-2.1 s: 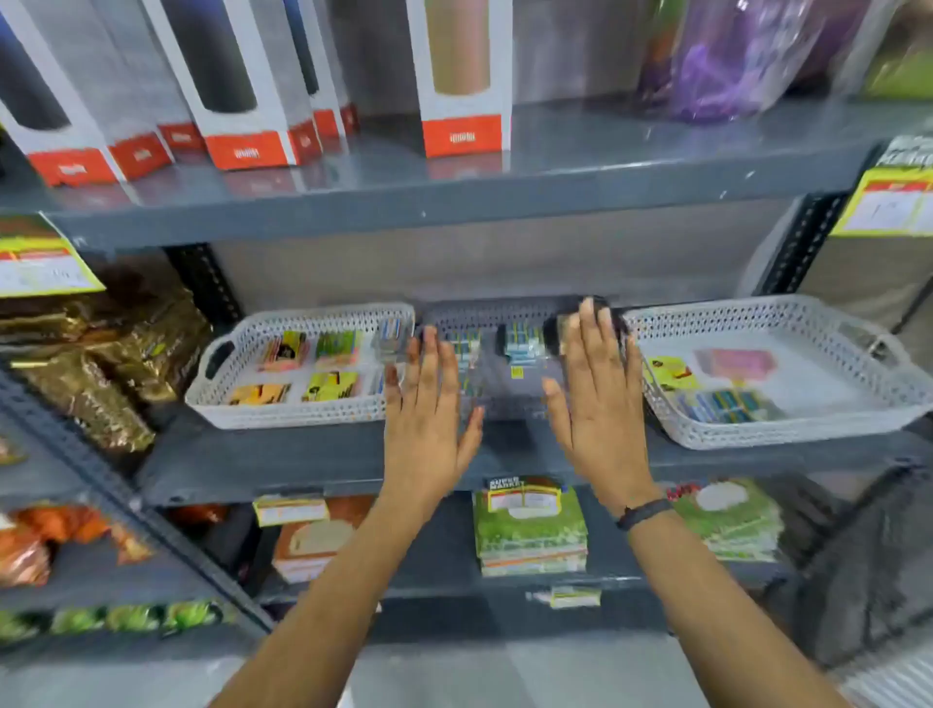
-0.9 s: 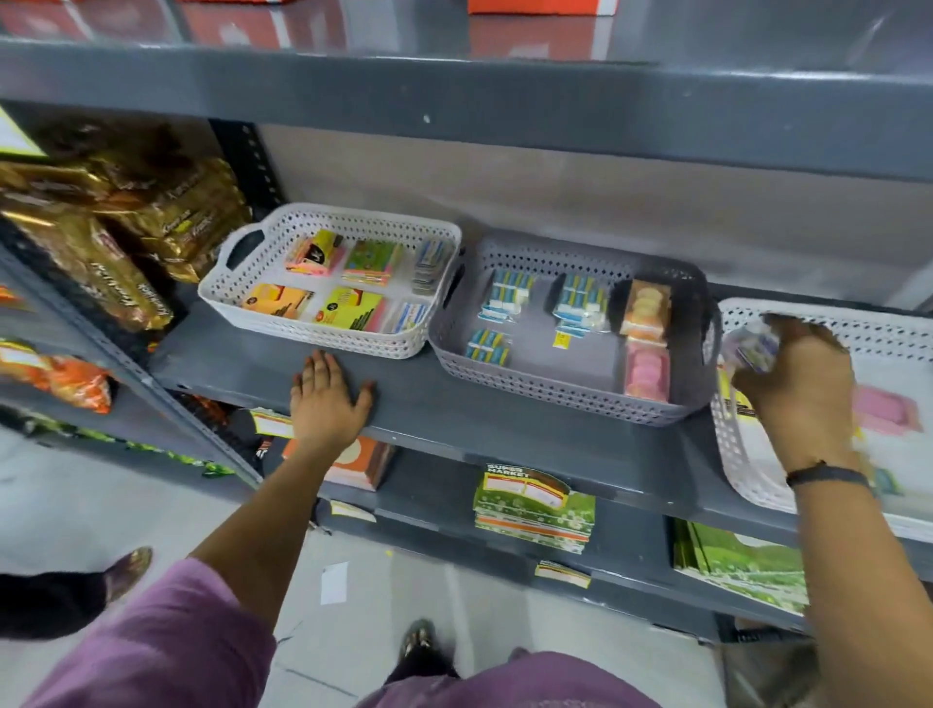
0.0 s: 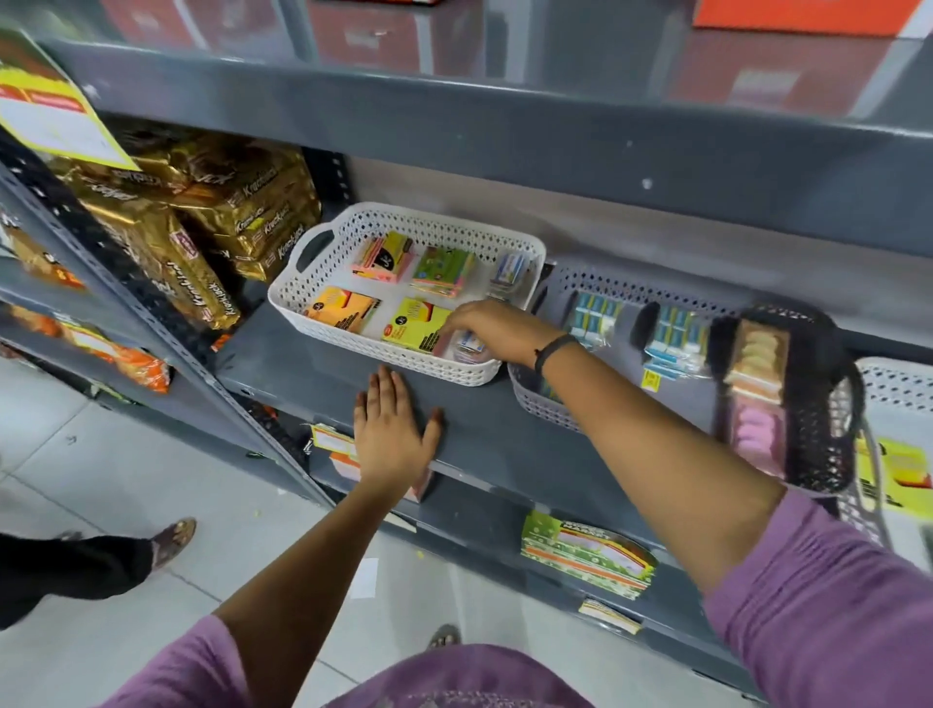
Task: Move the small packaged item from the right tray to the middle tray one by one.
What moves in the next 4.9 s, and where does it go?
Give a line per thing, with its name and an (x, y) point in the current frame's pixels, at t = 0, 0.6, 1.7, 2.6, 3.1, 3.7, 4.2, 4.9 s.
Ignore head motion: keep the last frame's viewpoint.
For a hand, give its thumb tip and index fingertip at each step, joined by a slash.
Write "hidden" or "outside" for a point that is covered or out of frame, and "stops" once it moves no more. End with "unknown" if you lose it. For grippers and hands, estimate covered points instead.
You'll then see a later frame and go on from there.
yellow sticky-note pack: (898, 474) (896, 451) (803, 336) (415, 322) (424, 324) stops
blue-green striped eraser pack: outside outside outside outside outside outside (915, 420) (686, 424)
left hand: (436, 408)/(392, 372) (439, 415)/(392, 378) (436, 407)/(392, 374) (435, 407)/(392, 371) (505, 460)/(481, 416) (633, 522)/(610, 467) stops
right hand: (477, 338)/(442, 333) (897, 448)/(883, 441) (828, 341)/(841, 289) (424, 307)/(429, 287) (616, 379)/(604, 364) outside (857, 427)/(905, 394) (885, 435)/(900, 421)

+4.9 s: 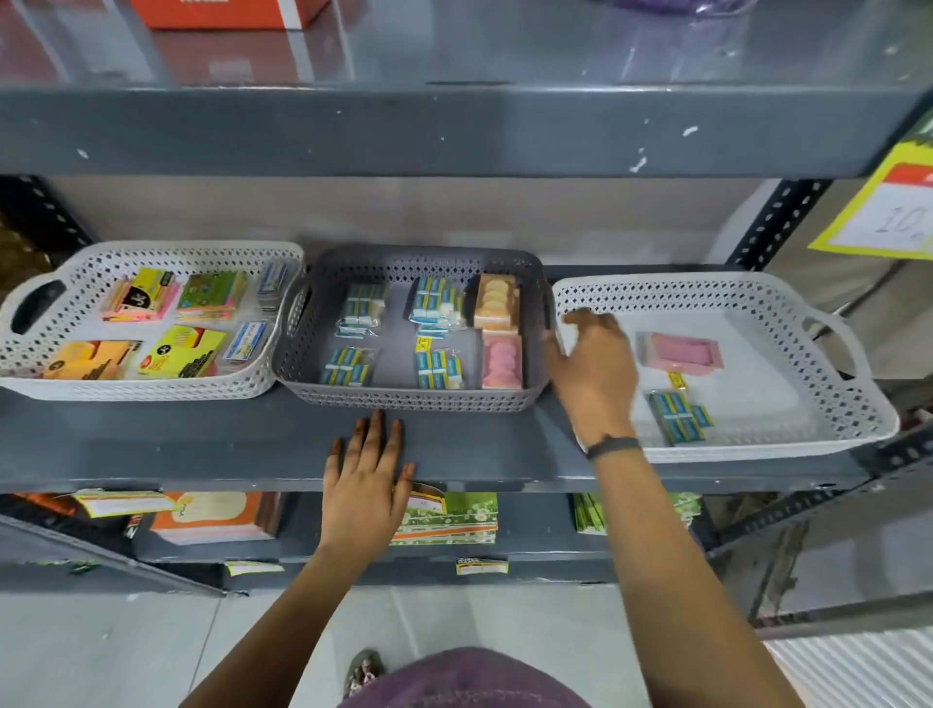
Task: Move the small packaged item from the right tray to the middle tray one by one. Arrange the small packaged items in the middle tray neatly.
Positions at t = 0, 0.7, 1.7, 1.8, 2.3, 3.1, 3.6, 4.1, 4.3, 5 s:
blue-green striped eraser pack: (679, 416) (646, 371) (443, 366) (443, 366) (443, 366) (443, 366) (443, 366) (440, 366) stops
pink rectangular packet: (681, 352) (681, 352) (681, 352) (681, 352) (647, 361) (496, 358) (508, 359) stops
left hand: (409, 462)/(395, 428) (409, 463)/(395, 424) (407, 464)/(395, 429) (411, 461)/(396, 428) (414, 462)/(395, 428) (410, 457)/(396, 427) (394, 354)/(414, 366) (491, 294)/(514, 330) (489, 292)/(500, 336) (406, 302)/(421, 341)
right hand: (552, 330)/(564, 317) (623, 366)/(675, 341) (526, 303)/(526, 295) (598, 312)/(593, 294) (650, 373)/(663, 355) (488, 336)/(510, 327) (503, 287)/(494, 305) (527, 291)/(493, 324) (523, 287)/(484, 324) (440, 295)/(461, 312)

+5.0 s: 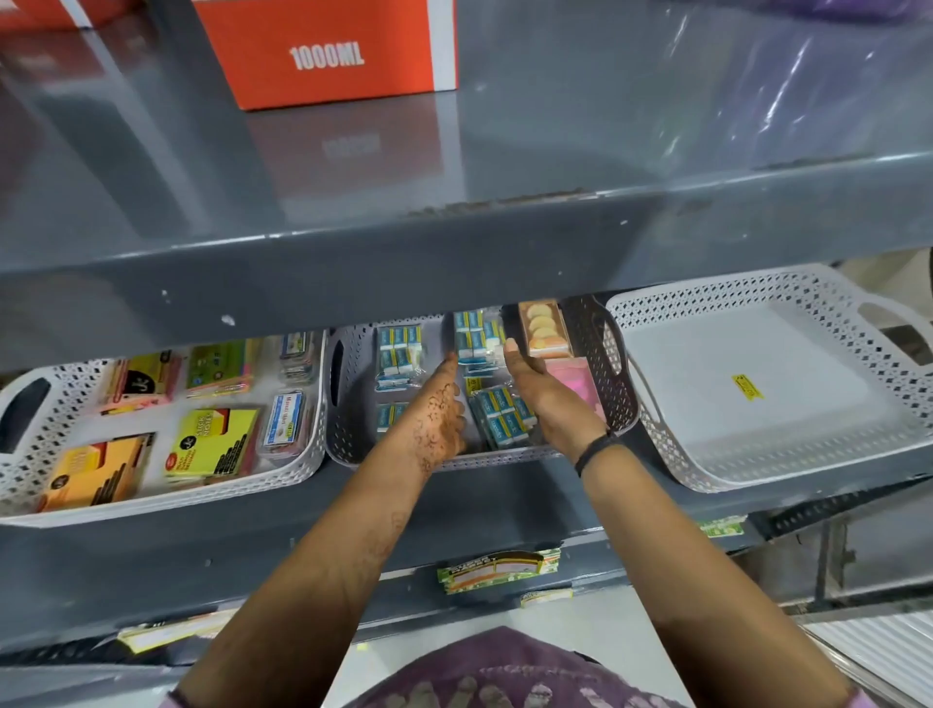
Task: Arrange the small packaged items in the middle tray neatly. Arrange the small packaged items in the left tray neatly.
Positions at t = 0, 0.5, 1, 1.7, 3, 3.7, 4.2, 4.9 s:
small blue-and-white clear packet: (286, 419) (286, 419) (286, 419) (284, 420) hidden (304, 399) (304, 399) hidden
left hand: (464, 351)/(478, 386) (463, 348)/(469, 392) (416, 342)/(421, 379) (228, 381)/(275, 412) (178, 492)/(198, 394) (180, 487)/(196, 419) (176, 457)/(188, 448) (216, 447)/(203, 405)
right hand: (502, 338)/(513, 348) (506, 340)/(510, 357) (503, 337)/(505, 351) (239, 359)/(272, 363) (233, 450)/(236, 395) (243, 460)/(214, 404) (225, 480)/(223, 408) (251, 446)/(247, 395)

